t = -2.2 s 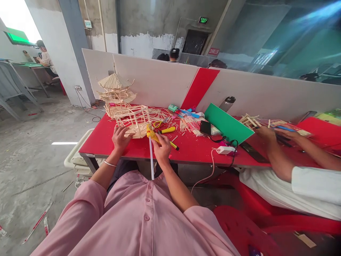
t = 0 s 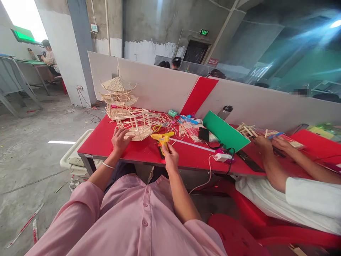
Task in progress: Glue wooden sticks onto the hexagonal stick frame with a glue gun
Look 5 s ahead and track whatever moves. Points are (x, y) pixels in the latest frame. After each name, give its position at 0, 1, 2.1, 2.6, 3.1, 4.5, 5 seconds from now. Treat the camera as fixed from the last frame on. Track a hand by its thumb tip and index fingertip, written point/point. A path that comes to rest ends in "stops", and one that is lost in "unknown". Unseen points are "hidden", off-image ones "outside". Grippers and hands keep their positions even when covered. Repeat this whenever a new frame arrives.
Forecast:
yellow hot glue gun: hidden (162, 139) (165, 132) (164, 134) hidden (162, 135) (161, 132)
left hand: (133, 134)/(130, 131) (133, 135)/(130, 132) (133, 135)/(130, 132) (133, 135)/(130, 132) (133, 135)/(130, 131) (141, 131)/(137, 129) (141, 131)/(138, 129)

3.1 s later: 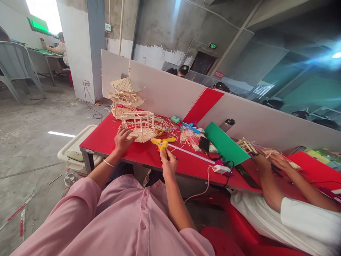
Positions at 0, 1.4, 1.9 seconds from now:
left hand: (137, 135)/(133, 131) (144, 132)/(141, 130) (145, 133)/(142, 130)

